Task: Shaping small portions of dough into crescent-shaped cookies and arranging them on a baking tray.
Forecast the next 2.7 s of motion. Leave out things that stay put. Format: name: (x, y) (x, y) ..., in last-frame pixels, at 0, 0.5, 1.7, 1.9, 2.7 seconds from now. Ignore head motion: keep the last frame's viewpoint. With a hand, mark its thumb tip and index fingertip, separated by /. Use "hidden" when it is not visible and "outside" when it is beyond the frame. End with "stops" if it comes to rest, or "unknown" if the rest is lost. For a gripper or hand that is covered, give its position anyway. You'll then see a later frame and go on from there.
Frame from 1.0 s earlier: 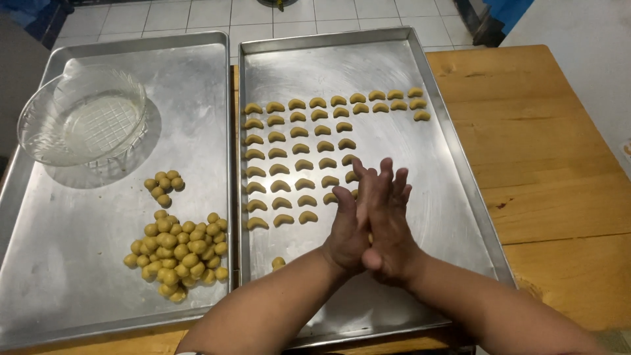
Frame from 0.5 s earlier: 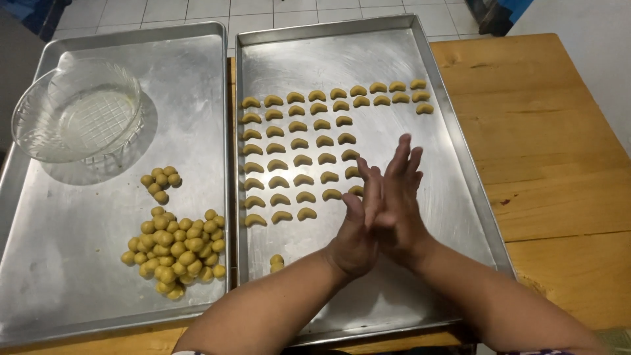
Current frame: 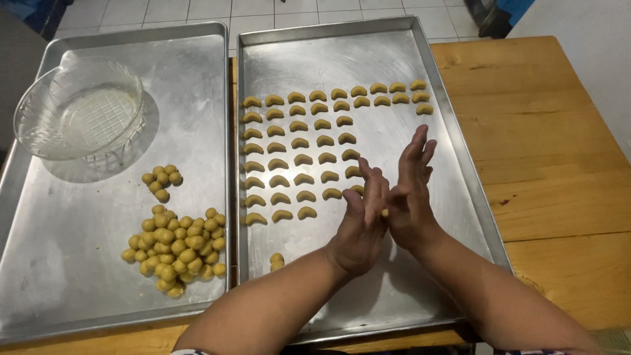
small yellow dough piece: (385, 212) (384, 215) (377, 205) (385, 198) (374, 118)
left hand: (346, 188)/(397, 148) (341, 197)/(388, 164) (363, 170)/(368, 148) (368, 188)/(360, 160) (333, 157)/(324, 141)
right hand: (403, 197)/(422, 131) (397, 204)/(420, 132) (378, 211)/(374, 199) (383, 201)/(380, 194) (374, 118)/(376, 118)

